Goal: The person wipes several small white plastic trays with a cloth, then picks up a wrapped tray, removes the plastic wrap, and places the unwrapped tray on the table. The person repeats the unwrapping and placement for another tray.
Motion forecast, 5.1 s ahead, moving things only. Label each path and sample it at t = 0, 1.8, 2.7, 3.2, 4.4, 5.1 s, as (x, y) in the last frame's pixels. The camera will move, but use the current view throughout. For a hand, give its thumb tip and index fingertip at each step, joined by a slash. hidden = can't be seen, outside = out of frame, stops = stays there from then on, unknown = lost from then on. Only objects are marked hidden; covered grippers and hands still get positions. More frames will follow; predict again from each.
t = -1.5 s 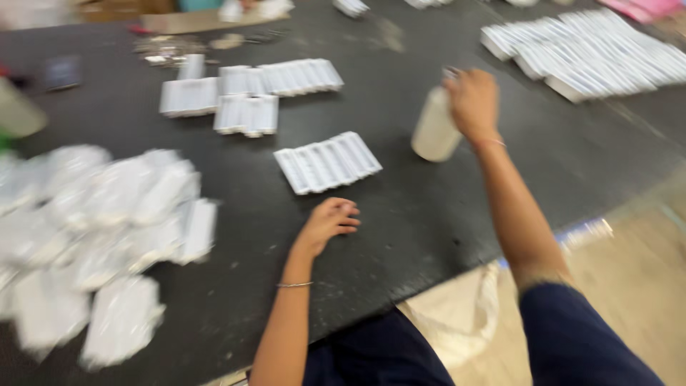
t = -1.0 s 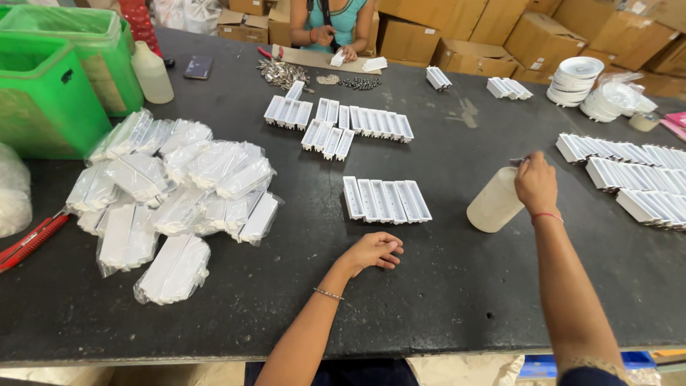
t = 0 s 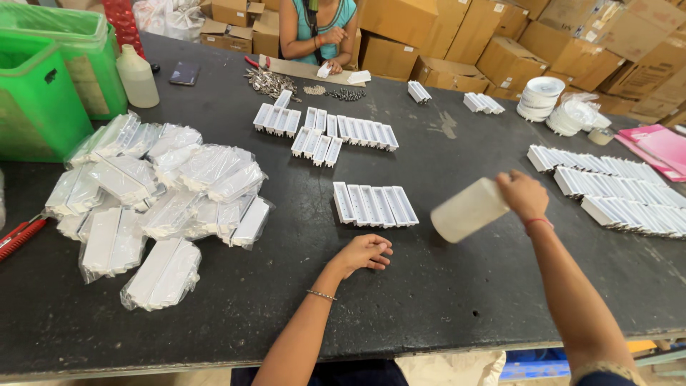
translucent plastic bottle: (472, 209) (494, 205) stops
small grey cloth: hidden hidden (411, 215) (406, 215) (426, 213) (449, 205)
plastic-wrapped pack of white trays: (213, 167) (213, 167) (213, 167) (213, 167) (295, 197) (303, 206)
left hand: (390, 240)/(396, 241) (391, 255)/(396, 255) (292, 223)/(270, 201) (221, 167)/(187, 151) (300, 202)/(274, 185) (305, 219)/(292, 196)
right hand: (497, 170)/(503, 174) (526, 146)/(523, 161) (427, 199)/(407, 206) (424, 197)/(402, 207) (447, 201)/(420, 206) (452, 201)/(449, 202)

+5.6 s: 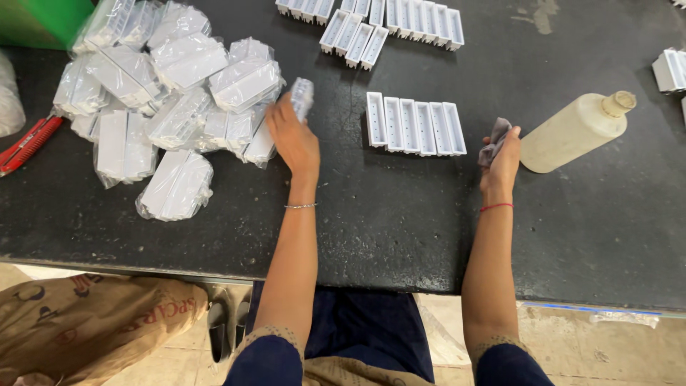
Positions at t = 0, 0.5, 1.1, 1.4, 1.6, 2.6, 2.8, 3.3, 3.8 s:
small grey cloth: (494, 143) (507, 141) (482, 134) (456, 130) (434, 133) (436, 123) (371, 155) (441, 121) (358, 168)
small white plastic tray: (376, 119) (376, 119) (373, 118) (364, 106) (377, 113) (420, 147) (397, 113) (411, 128) (379, 109)
left hand: (305, 119)/(288, 91) (306, 103)/(276, 83) (371, 117)/(362, 119) (358, 107)/(356, 113) (363, 104)/(370, 104) (415, 130)/(422, 118) (378, 108)/(386, 98) (393, 117)/(405, 107) (356, 101)/(369, 88)
right hand: (522, 122)/(501, 118) (545, 128)/(514, 118) (498, 128)/(487, 119) (468, 128)/(458, 116) (448, 129)/(433, 119) (439, 138)/(441, 119) (386, 170)/(377, 156) (448, 134)/(450, 119) (378, 177)/(362, 167)

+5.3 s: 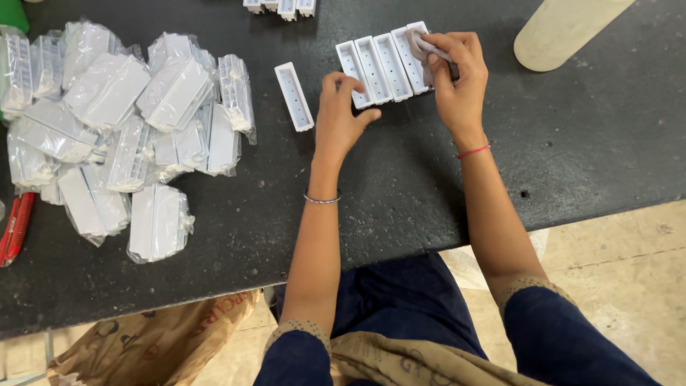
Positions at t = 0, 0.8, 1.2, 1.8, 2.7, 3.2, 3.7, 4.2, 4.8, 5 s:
small grey cloth: (427, 50) (409, 62) (391, 63) (322, 145) (329, 176) (334, 149) (312, 138) (334, 138) (327, 143) (380, 73)
small white plastic tray: (294, 96) (294, 96) (294, 96) (294, 96) (294, 96) (294, 96) (294, 96) (313, 97) (307, 95) (307, 95)
small white plastic tray: (353, 73) (333, 68) (376, 111) (320, 96) (266, 97) (258, 124) (265, 122) (273, 109) (274, 104) (262, 100)
left hand: (376, 114)/(360, 89) (313, 63)/(291, 47) (356, 75)/(372, 74) (296, 71)/(312, 75) (228, 80)/(241, 64) (265, 72)/(263, 76) (283, 92)/(277, 76) (292, 93)/(275, 77) (284, 91)/(268, 74) (314, 80)/(302, 60)
right hand: (433, 54)/(428, 38) (417, 66)/(411, 49) (403, 77)/(398, 52) (350, 151)/(328, 145) (345, 171)/(327, 170) (351, 147)/(335, 146) (328, 136)/(311, 135) (354, 132)/(335, 130) (345, 141)/(330, 137) (401, 79)/(390, 66)

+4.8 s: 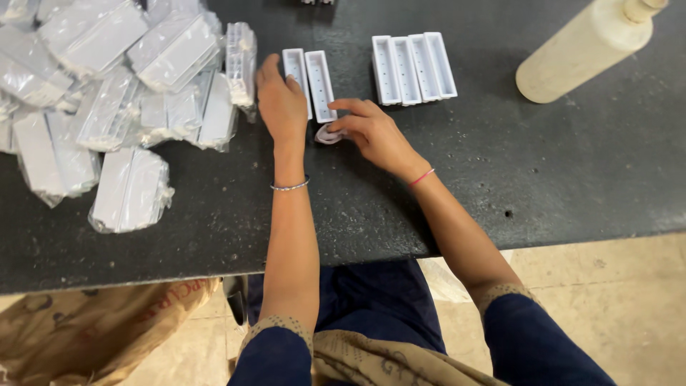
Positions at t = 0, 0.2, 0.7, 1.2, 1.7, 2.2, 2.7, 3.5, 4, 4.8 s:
small grey cloth: (329, 134) (394, 74) (486, 47) (477, 49) (418, 64) (420, 98) (335, 135) (349, 126) (369, 110) (450, 76)
small white plastic tray: (386, 70) (386, 70) (381, 72) (357, 45) (372, 99) (384, 126) (345, 89) (320, 72) (358, 68) (337, 79)
left hand: (290, 73)/(277, 52) (326, 68)/(318, 45) (389, 115)/(377, 98) (350, 60)/(332, 54) (352, 74)/(363, 69) (377, 87)/(389, 101) (324, 61)/(339, 60) (289, 57)/(295, 46) (279, 54)/(265, 40) (390, 93)/(393, 76)
right hand: (347, 135)/(334, 129) (413, 84)/(405, 69) (492, 52)/(499, 37) (484, 53)/(489, 38) (422, 72)/(426, 57) (429, 78)/(435, 91) (373, 133)/(345, 127) (354, 127)/(353, 103) (378, 112)/(375, 94) (453, 79)/(456, 62)

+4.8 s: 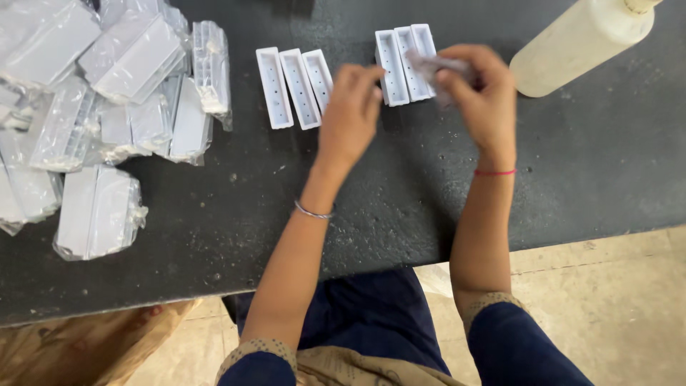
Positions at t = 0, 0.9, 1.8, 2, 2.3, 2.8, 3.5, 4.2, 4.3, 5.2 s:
small grey cloth: (439, 72) (445, 55) (375, 65) (319, 132) (329, 172) (329, 147) (369, 126) (468, 69) (462, 68) (412, 68)
small white plastic tray: (391, 68) (377, 89) (363, 124) (315, 87) (263, 85) (292, 84) (350, 87) (342, 91) stops
small white plastic tray: (412, 63) (412, 63) (412, 63) (412, 63) (412, 63) (412, 63) (412, 63) (412, 63) (412, 63) (369, 90)
left hand: (377, 91)/(379, 73) (373, 89)/(354, 66) (357, 75)/(368, 77) (299, 54)/(310, 53) (238, 48)/(261, 43) (268, 52)/(272, 44) (309, 62)/(295, 42) (415, 124)/(418, 87) (414, 123)/(412, 94) (337, 66)/(349, 50)
right hand: (443, 74)/(446, 56) (448, 58)/(452, 42) (388, 90)/(378, 67) (350, 145)/(328, 133) (348, 164)/(329, 166) (337, 144)/(327, 117) (376, 119)/(373, 106) (480, 64)/(483, 49) (474, 63)/(477, 45) (426, 67)/(427, 52)

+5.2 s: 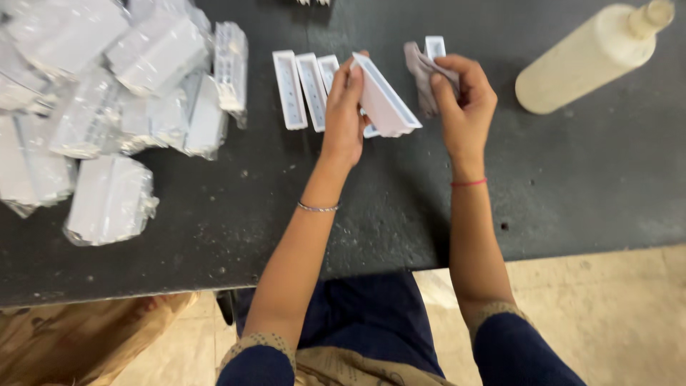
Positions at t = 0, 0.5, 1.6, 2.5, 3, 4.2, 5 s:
small grey cloth: (426, 77) (385, 84) (335, 177) (399, 137) (513, 83) (468, 60) (374, 61)
small white plastic tray: (384, 95) (376, 136) (282, 90) (382, 95) (389, 112) stops
small white plastic tray: (435, 48) (435, 48) (435, 48) (435, 48) (435, 48) (356, 103) (374, 124)
left hand: (355, 71)/(366, 57) (370, 85)/(376, 89) (258, 46)/(279, 36) (311, 61)/(279, 32) (357, 85)/(330, 43) (331, 73)/(331, 54) (370, 74)/(381, 71)
right hand: (439, 77)/(441, 62) (396, 104)/(391, 83) (353, 164)/(330, 160) (403, 132)/(397, 120) (530, 70)/(540, 60) (498, 59)/(473, 41) (390, 92)/(382, 66)

